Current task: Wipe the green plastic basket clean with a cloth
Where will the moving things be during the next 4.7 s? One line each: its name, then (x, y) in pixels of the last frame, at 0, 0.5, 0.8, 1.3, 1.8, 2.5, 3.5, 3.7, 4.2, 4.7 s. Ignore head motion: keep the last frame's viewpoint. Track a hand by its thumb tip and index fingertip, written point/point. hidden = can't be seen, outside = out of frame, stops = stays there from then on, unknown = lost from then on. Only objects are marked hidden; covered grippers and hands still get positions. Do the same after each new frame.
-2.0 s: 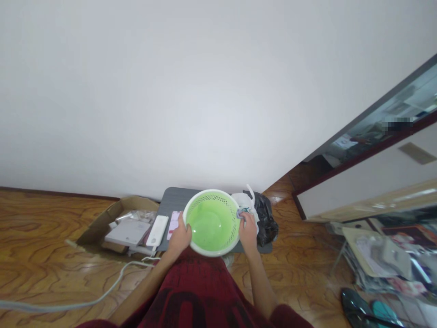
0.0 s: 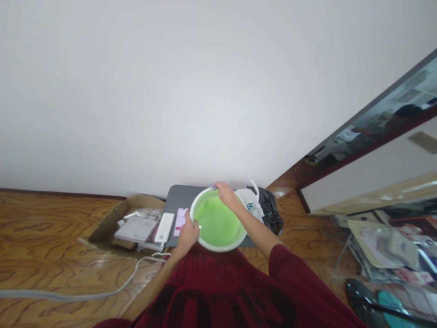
small purple-grey cloth: (215, 187) (246, 207) (248, 222) (247, 219) (243, 227) (240, 228) (245, 222) (244, 225) (241, 234) (238, 234)
left hand: (195, 220)/(188, 210) (195, 220)/(189, 210) (194, 220)/(189, 210) (195, 220)/(190, 211) (195, 220)/(189, 211) (205, 226)/(188, 212) (202, 225)/(189, 214) stops
right hand: (219, 189)/(213, 188) (250, 212)/(245, 210) (251, 228)/(246, 224) (250, 225)/(245, 221) (247, 233)/(240, 229) (244, 234)/(239, 230) (249, 228)/(244, 223) (247, 231)/(243, 227) (245, 240)/(241, 235) (243, 240)/(237, 235)

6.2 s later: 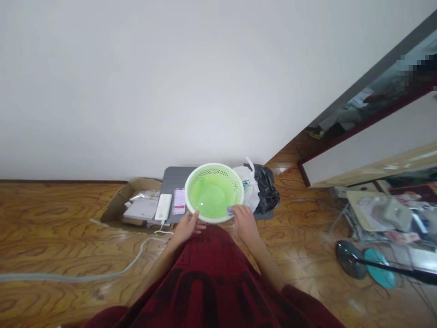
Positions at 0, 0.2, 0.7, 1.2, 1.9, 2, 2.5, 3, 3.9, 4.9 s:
small purple-grey cloth: (230, 210) (234, 203) (242, 200) (225, 213) (238, 196) (237, 199) (216, 214) (225, 211) (235, 200) (238, 191)
right hand: (235, 214)/(228, 212) (240, 207)/(234, 204) (246, 204)/(241, 201) (230, 214)/(225, 214) (243, 200)/(237, 196) (242, 203)/(236, 200) (222, 213)/(218, 218) (231, 211)/(224, 212) (241, 205)/(234, 203) (243, 196)/(237, 192)

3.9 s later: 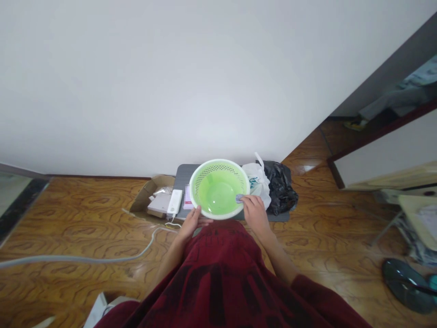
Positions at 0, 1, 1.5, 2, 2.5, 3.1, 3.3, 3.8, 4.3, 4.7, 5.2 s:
small purple-grey cloth: (240, 198) (243, 189) (242, 183) (238, 190) (236, 197) (238, 184) (238, 193) (239, 190) (239, 193) (238, 198) (242, 185)
right hand: (245, 203)/(238, 200) (248, 194)/(243, 190) (247, 188)/(241, 184) (244, 193)/(237, 190) (241, 200)/(235, 197) (243, 188)/(237, 185) (243, 197)/(237, 194) (244, 194)/(238, 191) (244, 197)/(239, 194) (244, 202)/(238, 199) (247, 190)/(242, 187)

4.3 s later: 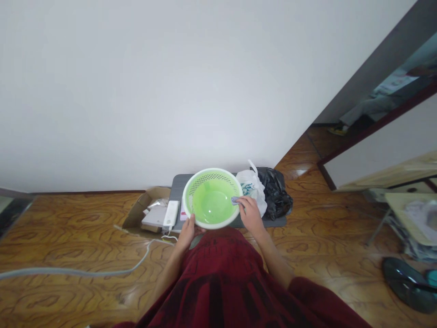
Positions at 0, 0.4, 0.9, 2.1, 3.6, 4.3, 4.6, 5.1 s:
small purple-grey cloth: (235, 200) (234, 205) (238, 192) (238, 188) (237, 196) (239, 197) (239, 189) (237, 203)
right hand: (241, 204)/(235, 202) (240, 209)/(235, 206) (243, 197)/(238, 194) (243, 192)/(237, 190) (242, 200)/(236, 197) (245, 201)/(238, 199) (244, 193)/(238, 190) (242, 207)/(237, 203)

